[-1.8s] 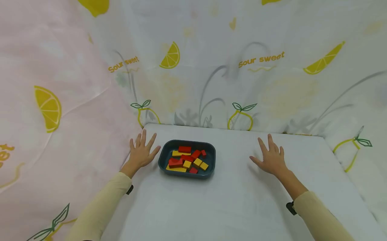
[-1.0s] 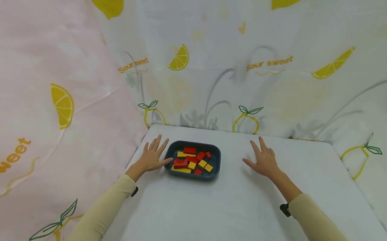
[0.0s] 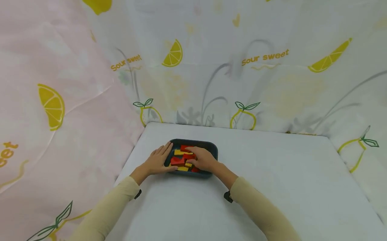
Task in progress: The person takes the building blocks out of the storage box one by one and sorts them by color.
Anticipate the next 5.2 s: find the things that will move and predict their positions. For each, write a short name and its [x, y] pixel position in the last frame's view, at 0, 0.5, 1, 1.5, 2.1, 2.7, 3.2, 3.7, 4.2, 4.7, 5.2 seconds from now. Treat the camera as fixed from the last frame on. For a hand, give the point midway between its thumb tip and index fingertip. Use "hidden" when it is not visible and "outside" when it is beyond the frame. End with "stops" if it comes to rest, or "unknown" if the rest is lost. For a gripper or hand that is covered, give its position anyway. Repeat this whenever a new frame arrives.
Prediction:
dark teal storage tray: [190, 158] [190, 158] [190, 158] [190, 158] [188, 156] [183, 158] [179, 160] stops
red rectangular block: [178, 161] [177, 160] [178, 156] [181, 154] [185, 150] [194, 145] [206, 139] [213, 145] stops
left hand: [171, 156] [169, 157] [169, 156] [169, 156] [166, 157] [161, 159] stops
right hand: [182, 156] [174, 163] [175, 157] [177, 155] [182, 152] [191, 147] [205, 143] [213, 148] stops

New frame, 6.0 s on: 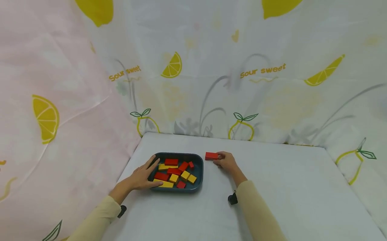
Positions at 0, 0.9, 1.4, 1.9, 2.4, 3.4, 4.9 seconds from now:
right hand: [212, 158] [213, 158] [218, 153] [198, 152] [177, 161] [155, 177] [160, 176]

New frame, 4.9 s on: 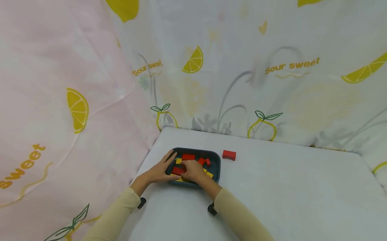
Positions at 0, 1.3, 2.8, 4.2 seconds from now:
red rectangular block: [178, 171] [180, 166] [197, 155] [246, 158]
right hand: [177, 171] [177, 168] [194, 158] [244, 161]

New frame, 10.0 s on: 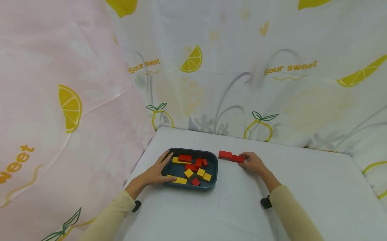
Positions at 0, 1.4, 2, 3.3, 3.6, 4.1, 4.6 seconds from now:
right hand: [237, 161] [237, 160] [212, 159] [190, 161] [191, 162] [191, 163] [189, 161]

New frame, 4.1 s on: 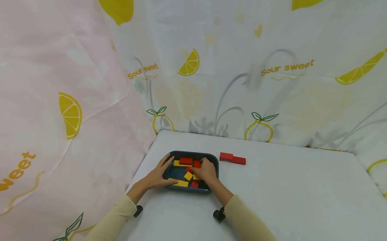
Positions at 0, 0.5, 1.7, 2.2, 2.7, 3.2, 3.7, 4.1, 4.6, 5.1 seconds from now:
red rectangular block: [197, 164] [193, 161] [190, 166] [189, 166] [190, 166] [191, 169] [203, 167] [227, 162] [246, 161] [255, 162]
right hand: [192, 165] [189, 163] [185, 167] [184, 168] [182, 167] [183, 170] [196, 169] [220, 164] [241, 162] [248, 164]

